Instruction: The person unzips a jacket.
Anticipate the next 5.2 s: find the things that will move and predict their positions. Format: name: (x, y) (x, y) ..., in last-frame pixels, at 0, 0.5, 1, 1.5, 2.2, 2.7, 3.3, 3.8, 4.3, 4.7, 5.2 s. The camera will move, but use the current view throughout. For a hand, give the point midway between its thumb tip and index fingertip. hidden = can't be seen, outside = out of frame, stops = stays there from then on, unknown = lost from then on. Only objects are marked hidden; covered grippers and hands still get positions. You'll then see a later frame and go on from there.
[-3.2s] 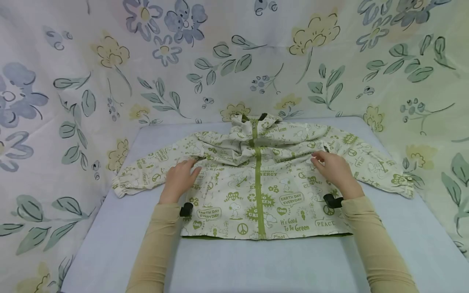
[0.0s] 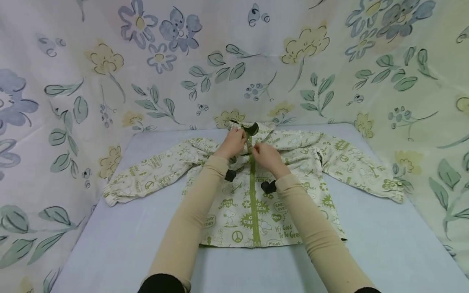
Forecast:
left hand: (245, 138) (247, 136) (245, 134) (243, 129) (236, 122) (230, 117) (222, 111) (217, 106) (216, 104) (211, 102) (208, 98)
right hand: (252, 152) (250, 146) (249, 140) (249, 141) (248, 146) (248, 147) (249, 150) (250, 152) (249, 153) (250, 157) (252, 159)

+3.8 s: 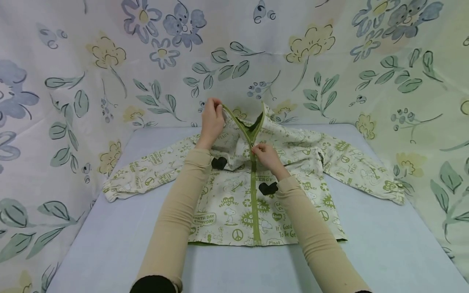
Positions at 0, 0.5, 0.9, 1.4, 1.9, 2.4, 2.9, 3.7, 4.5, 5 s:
left hand: (220, 103) (219, 101) (214, 100) (212, 96) (218, 99) (252, 134) (250, 139) (247, 138) (244, 136) (243, 134)
right hand: (252, 151) (251, 152) (252, 156) (254, 158) (257, 155) (257, 150) (256, 146) (253, 153) (252, 161) (252, 164)

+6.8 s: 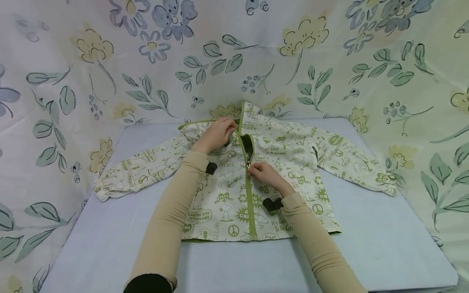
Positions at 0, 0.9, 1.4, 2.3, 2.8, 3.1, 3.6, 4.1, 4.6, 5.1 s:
left hand: (235, 129) (235, 128) (234, 128) (234, 126) (233, 126) (233, 126) (233, 126) (231, 124) (227, 122) (224, 119)
right hand: (248, 172) (248, 176) (249, 180) (249, 185) (250, 188) (250, 190) (251, 193) (252, 196) (252, 196) (253, 200)

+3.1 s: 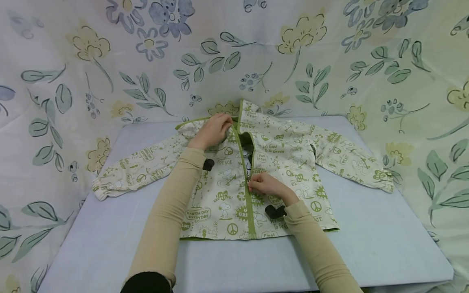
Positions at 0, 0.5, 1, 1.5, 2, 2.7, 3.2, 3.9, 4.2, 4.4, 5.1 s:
left hand: (231, 125) (231, 124) (229, 122) (225, 120) (222, 117) (224, 124) (245, 147) (250, 170) (250, 169) (249, 168) (245, 166)
right hand: (249, 188) (250, 191) (250, 194) (251, 194) (252, 198) (253, 192) (255, 185) (254, 184) (253, 186) (253, 188) (251, 196)

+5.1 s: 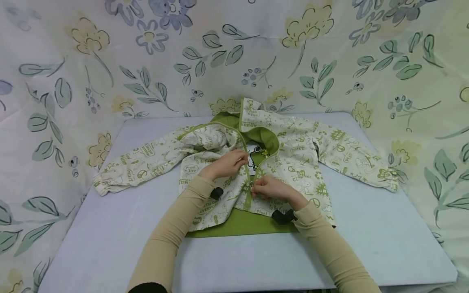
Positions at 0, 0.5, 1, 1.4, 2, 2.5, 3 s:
left hand: (246, 163) (245, 162) (242, 160) (241, 161) (239, 158) (238, 157) (235, 154)
right hand: (253, 194) (253, 200) (255, 201) (255, 203) (256, 206) (256, 207) (256, 213)

